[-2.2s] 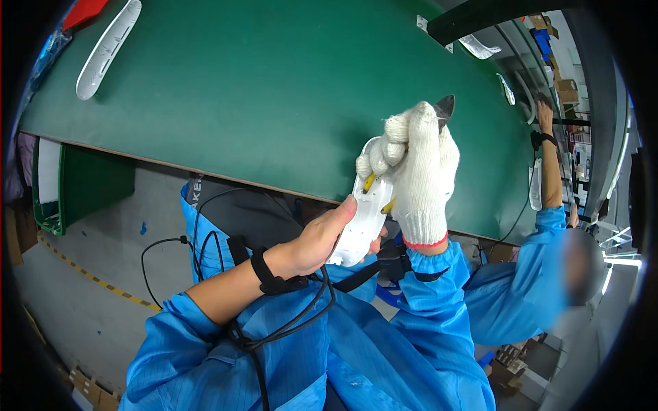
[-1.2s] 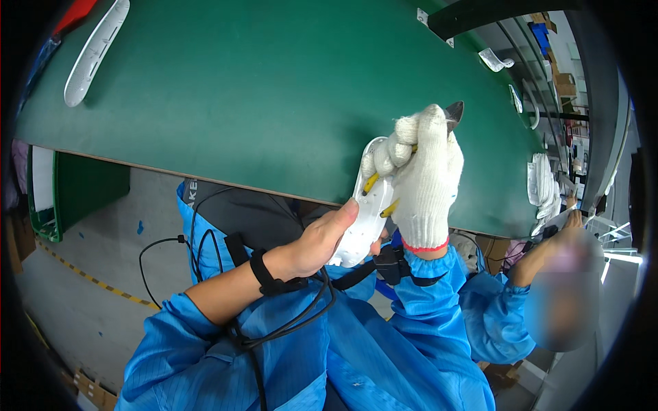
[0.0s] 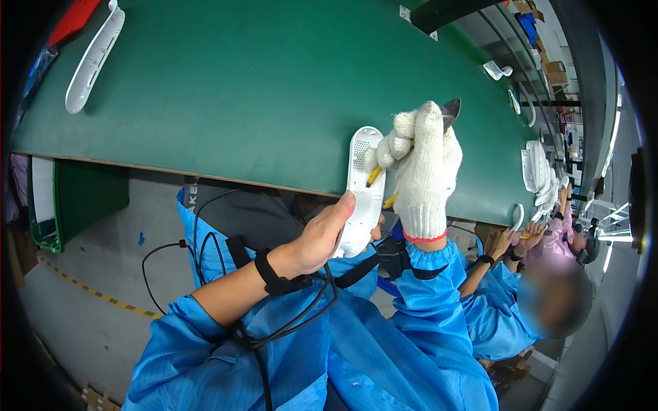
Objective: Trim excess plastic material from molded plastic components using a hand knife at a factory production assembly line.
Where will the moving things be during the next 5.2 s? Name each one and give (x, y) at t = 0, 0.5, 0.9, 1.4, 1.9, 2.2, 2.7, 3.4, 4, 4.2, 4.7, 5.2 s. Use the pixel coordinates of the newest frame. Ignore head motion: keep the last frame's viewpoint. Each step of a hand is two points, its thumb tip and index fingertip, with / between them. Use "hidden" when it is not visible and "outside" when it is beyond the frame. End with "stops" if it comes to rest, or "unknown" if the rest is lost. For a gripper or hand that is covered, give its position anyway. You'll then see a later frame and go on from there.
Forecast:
yellow-handled cutters: (419, 144) (419, 138) (418, 140) (415, 158) (411, 163) (411, 160) (414, 160) (419, 156) (414, 162) (417, 159) (422, 168) (432, 169)
white curved plastic shell: (362, 194) (361, 196) (360, 190) (355, 165) stops
left hand: (343, 191)/(381, 213) (344, 192)/(381, 212) (352, 218)/(370, 216) (354, 205)/(366, 206) (357, 206)/(366, 207) (356, 207)/(365, 209) (355, 207)/(367, 213) (352, 208)/(363, 217) (351, 208)/(360, 220) (353, 206)/(362, 219) (352, 210)/(361, 221) (353, 208)/(362, 213)
right hand: (431, 106)/(408, 126) (431, 97)/(406, 116) (429, 101)/(403, 119) (429, 120)/(400, 140) (421, 129)/(397, 137) (420, 119)/(395, 130) (424, 129)/(396, 138) (425, 124)/(400, 151) (423, 125)/(396, 148) (428, 122)/(403, 145) (432, 137)/(405, 160) (449, 142)/(417, 155)

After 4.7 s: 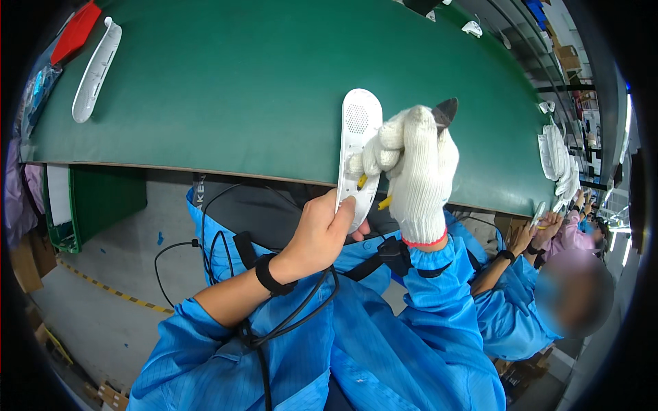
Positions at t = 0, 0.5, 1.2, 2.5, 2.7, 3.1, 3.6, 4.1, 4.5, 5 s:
yellow-handled cutters: (414, 145) (423, 144) (432, 67) (428, 60) (426, 63) (427, 64) (436, 83) (381, 50) (381, 95) (395, 103)
white curved plastic shell: (359, 159) (358, 155) outside outside stops
white curved plastic shell: hidden hidden outside outside outside (291, 33) (329, 136) (312, 121) (327, 162) (328, 168)
left hand: (350, 198)/(363, 210) (351, 196)/(362, 202) (237, 26)/(248, 12) outside outside (219, 15)/(224, 12) (334, 72)/(351, 53) (285, 191)/(296, 183) (323, 203)/(333, 201) (314, 158)/(367, 184)
right hand: (421, 109)/(396, 137) (439, 112)/(406, 130) (438, 35)/(424, 47) (427, 34)/(416, 46) (429, 34)/(415, 46) (433, 31)/(418, 42) (449, 49)/(431, 59) (381, 5)/(349, 31) (377, 53)/(356, 71) (397, 67)/(373, 74)

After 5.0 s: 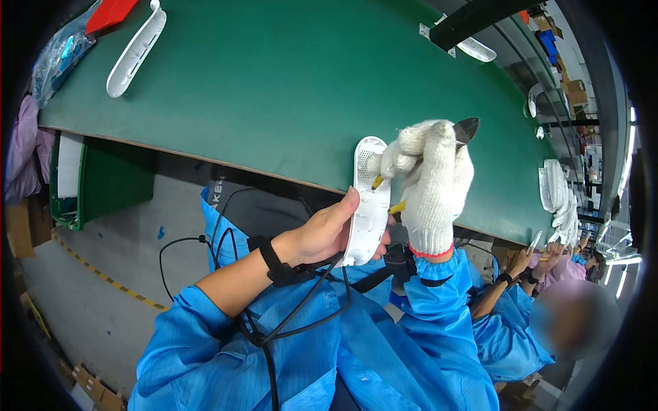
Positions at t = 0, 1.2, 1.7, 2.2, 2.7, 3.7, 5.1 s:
yellow-handled cutters: (430, 156) (411, 143) (414, 143) (413, 142) (411, 146) (421, 154) (433, 151)
white curved plastic shell: (368, 203) (364, 199) (366, 201) (364, 198) (365, 199) hidden (372, 182)
left hand: (348, 187)/(388, 213) (349, 181)/(384, 226) stops
right hand: (437, 127)/(414, 126) (415, 113)/(390, 126) (422, 109)/(395, 128) (425, 108)/(401, 131) (419, 110)/(395, 139) (430, 119)/(404, 131) (447, 115)/(416, 128)

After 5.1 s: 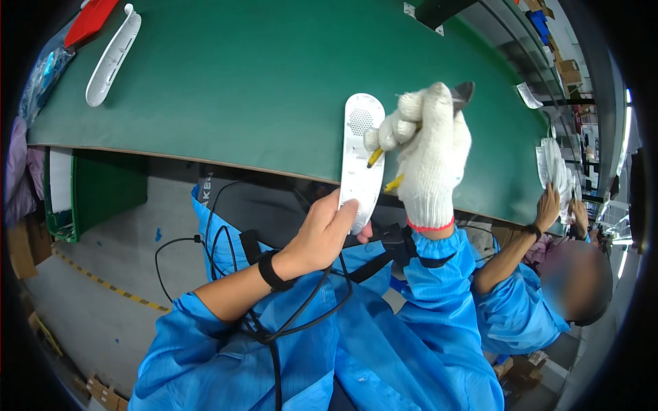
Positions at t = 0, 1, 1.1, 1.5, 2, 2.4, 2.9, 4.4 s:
yellow-handled cutters: (427, 127) (419, 143) (415, 144) (417, 149) (428, 158) (423, 153) (424, 159) (446, 77)
white curved plastic shell: (362, 164) (369, 163) (368, 164) (368, 164) (373, 166) (367, 167) (366, 166) (476, 36)
left hand: (357, 207)/(371, 209) (363, 200)/(374, 209) (362, 199)/(374, 208) (361, 199)/(372, 211) (363, 202)/(372, 215) (362, 202)/(371, 216) (362, 201)/(370, 214) outside
right hand: (438, 88)/(406, 103) (425, 110)/(400, 126) (427, 107)/(401, 128) (426, 118)/(402, 129) (432, 128)/(407, 139) (430, 115)/(405, 139) (426, 126)/(402, 141) (447, 48)/(435, 61)

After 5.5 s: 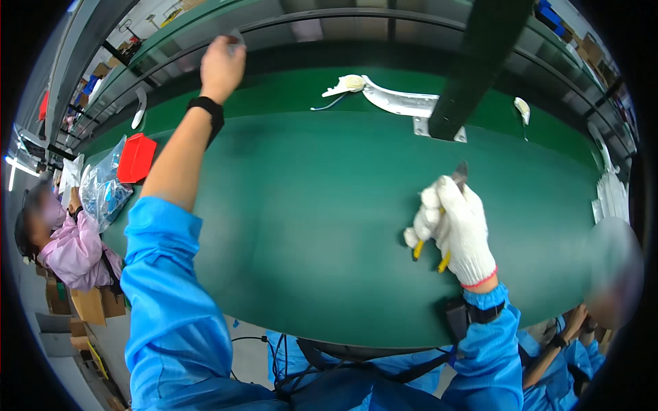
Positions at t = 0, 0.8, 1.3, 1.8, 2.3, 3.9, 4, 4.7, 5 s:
yellow-handled cutters: (447, 211) (442, 216) (445, 284) (397, 319) (393, 305) (384, 308) (384, 310) (409, 309) (406, 313)
white curved plastic shell: (235, 41) (254, 278) (348, 351) (364, 345) stops
left hand: (242, 49)/(230, 44) (244, 280)/(241, 254) (361, 346)/(378, 340) (375, 352)/(387, 352) (367, 346)/(391, 344) (358, 331)/(398, 351) (358, 331)/(398, 351) (360, 331)/(402, 339) (361, 331)/(403, 340)
right hand: (444, 177)/(433, 197) (451, 176)/(430, 188) (449, 255)/(431, 257) (392, 297)/(378, 294) (388, 281)/(378, 283) (391, 274)/(376, 302) (390, 276)/(374, 302) (418, 276)/(402, 292) (412, 287)/(396, 292)

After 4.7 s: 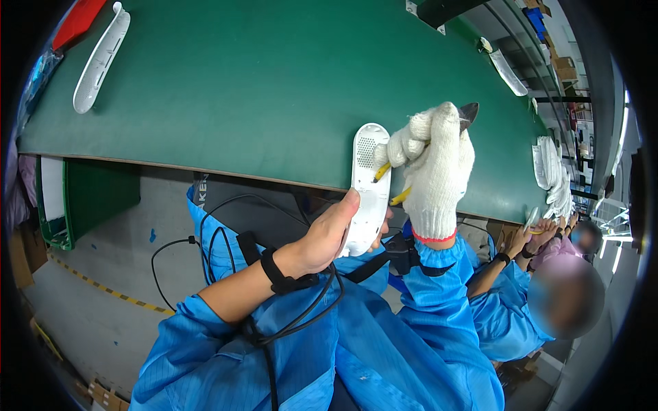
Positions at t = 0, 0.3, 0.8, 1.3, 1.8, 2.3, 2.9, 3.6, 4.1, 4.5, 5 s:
yellow-handled cutters: (432, 145) (431, 148) (426, 143) (422, 131) (428, 133) (417, 158) (415, 143) (425, 156) (424, 153) (418, 158) (445, 87)
white curved plastic shell: (368, 192) (368, 192) (367, 192) (366, 192) (365, 188) (361, 165) (363, 163) (367, 166) (367, 169) (365, 165) (305, 51)
left hand: (349, 188)/(388, 206) (349, 189)/(388, 208) (346, 189)/(388, 212) (346, 188)/(384, 208) (358, 238)/(369, 225) (358, 203)/(371, 206) (359, 205)/(370, 208) (360, 206)/(370, 212) (360, 208)/(370, 215) (357, 204)/(367, 211) (262, 94)/(271, 79)
right hand: (450, 106)/(423, 127) (446, 114)/(416, 126) (441, 102)/(411, 115) (431, 86)/(403, 107) (439, 92)/(412, 107) (426, 119)/(399, 142) (426, 109)/(399, 120) (430, 120)/(400, 139) (433, 116)/(409, 141) (417, 121)/(390, 139) (457, 54)/(439, 63)

